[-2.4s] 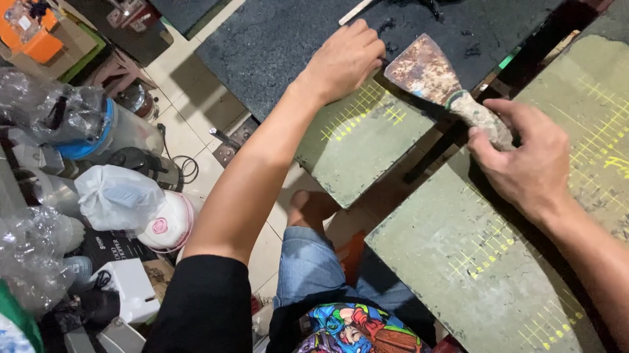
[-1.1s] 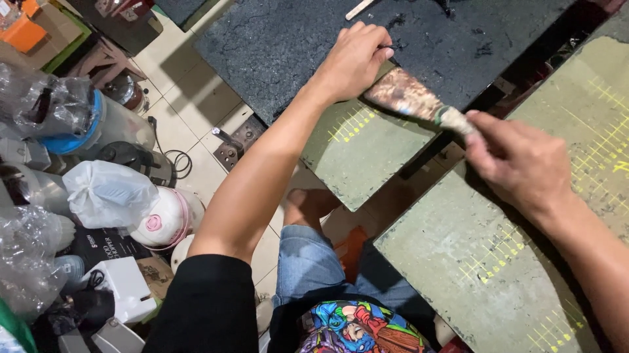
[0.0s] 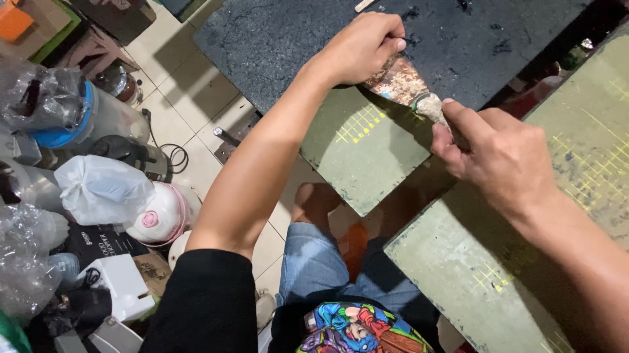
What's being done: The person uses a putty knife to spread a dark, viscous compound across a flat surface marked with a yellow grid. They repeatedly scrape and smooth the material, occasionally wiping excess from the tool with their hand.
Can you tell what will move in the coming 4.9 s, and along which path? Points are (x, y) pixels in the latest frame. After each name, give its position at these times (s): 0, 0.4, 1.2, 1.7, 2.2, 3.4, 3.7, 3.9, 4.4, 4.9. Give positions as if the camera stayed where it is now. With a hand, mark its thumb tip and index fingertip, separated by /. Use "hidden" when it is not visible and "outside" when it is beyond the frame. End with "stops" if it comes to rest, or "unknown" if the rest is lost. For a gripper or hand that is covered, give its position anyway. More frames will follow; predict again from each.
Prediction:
rusty putty knife: (415, 95) (419, 101) (421, 113) (411, 86) (407, 118) (402, 88) (401, 84) (401, 91) (400, 82) (398, 98)
left hand: (402, 38)/(387, 48) (398, 34)/(385, 45) (396, 31)/(385, 39) (399, 27)/(389, 36) outside (391, 37)/(365, 47) (391, 36)/(363, 45) (387, 36)/(360, 45) (390, 35)/(361, 44) (393, 51)/(375, 32)
right hand: (443, 124)/(445, 105) (445, 131)/(453, 108) (450, 145)/(459, 124) (437, 114)/(442, 103) (455, 145)/(460, 121) (421, 115)/(427, 95) (427, 105)/(437, 97) (426, 116)/(437, 114) (429, 107)/(429, 91) (431, 122)/(437, 100)

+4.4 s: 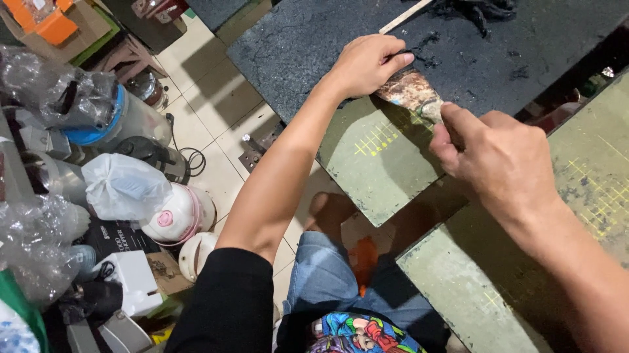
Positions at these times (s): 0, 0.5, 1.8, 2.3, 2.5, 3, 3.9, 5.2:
rusty putty knife: (419, 99) (416, 114) (420, 96) (420, 106) (416, 93) (420, 101) (398, 121) (449, 90)
left hand: (410, 55)/(382, 62) (413, 70)/(396, 51) (408, 57)/(388, 64) (403, 52)/(379, 59) (404, 52)/(380, 61) (402, 52)/(380, 62) (401, 50)/(374, 57) (401, 49)/(375, 57)
right hand: (446, 123)/(446, 108) (447, 138)/(454, 117) (445, 115)/(453, 108) (448, 120)/(452, 108) (439, 103)/(450, 106) (445, 124)/(456, 112) (426, 148)/(425, 130) (497, 102)/(504, 86)

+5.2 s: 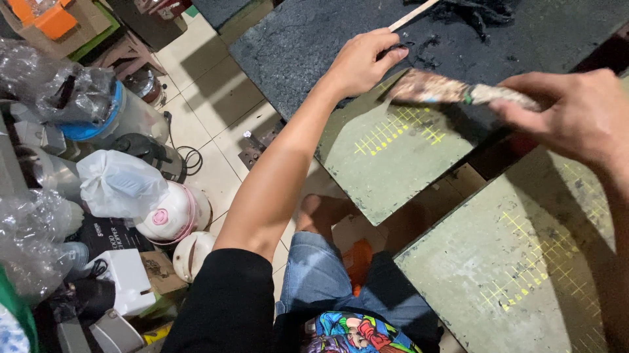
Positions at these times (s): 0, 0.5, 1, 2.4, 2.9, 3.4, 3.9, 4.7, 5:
rusty putty knife: (452, 92) (435, 109) (418, 108) (425, 100) (448, 99) (446, 127) (436, 125) (423, 103) (412, 111)
left hand: (405, 50)/(380, 58) (403, 52)/(381, 62) (402, 50)/(387, 60) (404, 50)/(389, 59) (402, 45)/(385, 59) (411, 60)/(408, 27) (379, 62)/(390, 63) (398, 65)/(393, 64) (393, 66)/(396, 50)
right hand: (499, 105)/(506, 89) (481, 127)/(481, 101) (461, 121)/(460, 103) (471, 108)/(473, 98) (485, 118)/(496, 104) (481, 150)/(502, 122) (469, 147)/(484, 121) (443, 109)/(473, 89) (442, 117)/(464, 99)

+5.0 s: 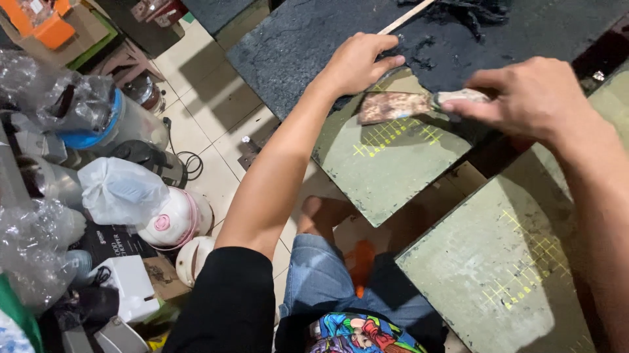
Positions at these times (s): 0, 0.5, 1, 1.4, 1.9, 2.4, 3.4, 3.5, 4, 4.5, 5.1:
rusty putty knife: (419, 104) (442, 85) (422, 101) (446, 83) (459, 103) (487, 96) (446, 86) (441, 85) (436, 83) (477, 69) (455, 88)
left hand: (399, 60)/(401, 44) (398, 59)/(397, 37) (404, 56)/(381, 63) (404, 52)/(377, 59) (392, 23)/(397, 25) (410, 51)/(403, 55) (406, 45)/(405, 54) (409, 47)/(406, 53) (406, 46)/(400, 53) (399, 22)/(398, 19) (390, 46)/(392, 51)
right hand: (449, 108)/(470, 91) (471, 88)/(501, 78) (443, 106)/(468, 91) (468, 83)/(500, 75) (488, 107)/(531, 116) (512, 101)/(548, 88) (473, 99)/(486, 90) (465, 99)/(486, 100) (459, 103)/(484, 91) (516, 83)/(531, 69) (490, 100)/(510, 85)

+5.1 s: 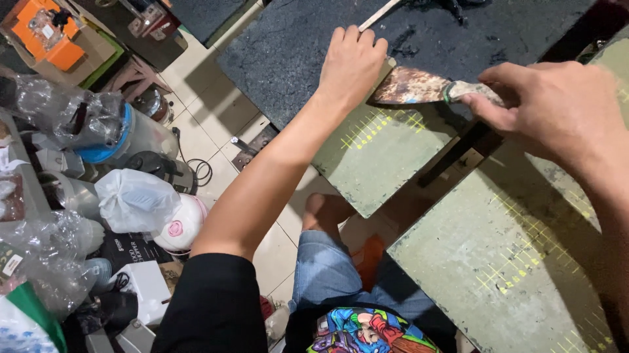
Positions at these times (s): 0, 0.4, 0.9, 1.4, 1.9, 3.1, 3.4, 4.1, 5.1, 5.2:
rusty putty knife: (434, 89) (423, 83) (409, 83) (404, 75) (405, 82) (420, 113) (424, 112) (429, 113) (386, 122) (376, 121)
left hand: (369, 50)/(371, 55) (379, 52)/(364, 62) (384, 51)/(366, 64) (390, 50)/(376, 61) (388, 46)/(371, 57) (356, 56)/(355, 68) (313, 46)/(310, 19) (339, 76)/(331, 53) (345, 75)/(326, 86) (349, 78)/(328, 84)
right hand: (469, 99)/(491, 82) (463, 94)/(478, 77) (431, 92)/(476, 97) (425, 82)/(472, 84) (417, 94)/(463, 99) (450, 132)/(467, 113) (458, 133)/(474, 111) (459, 134)/(476, 118) (430, 149)/(428, 124) (415, 145)/(416, 123)

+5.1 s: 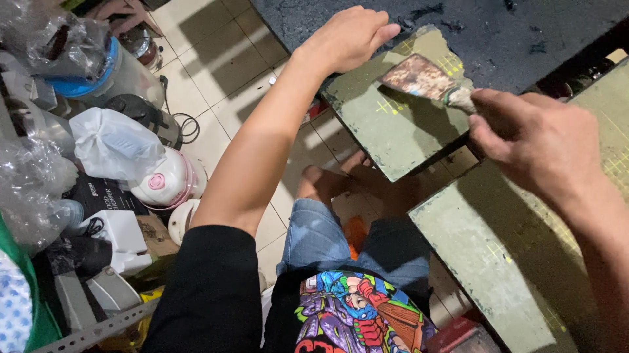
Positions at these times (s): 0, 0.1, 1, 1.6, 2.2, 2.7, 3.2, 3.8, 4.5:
rusty putty knife: (434, 85) (426, 82) (434, 57) (437, 55) (446, 49) (441, 43) (469, 45) (434, 79) (400, 65)
left hand: (395, 30)/(369, 40) (399, 34)/(372, 39) (458, 79)/(469, 46) (445, 82)/(467, 47) (450, 72)/(478, 40) (416, 77)/(473, 35) (428, 59)/(480, 23) (371, 39)/(369, 39) (368, 35)/(368, 46)
right hand: (476, 119)/(477, 95) (463, 113)/(467, 91) (461, 74)/(472, 59) (463, 78)/(474, 77) (474, 66)/(484, 53) (458, 63)/(471, 50) (506, 51)/(506, 46) (467, 109)/(474, 74) (418, 90)/(429, 71)

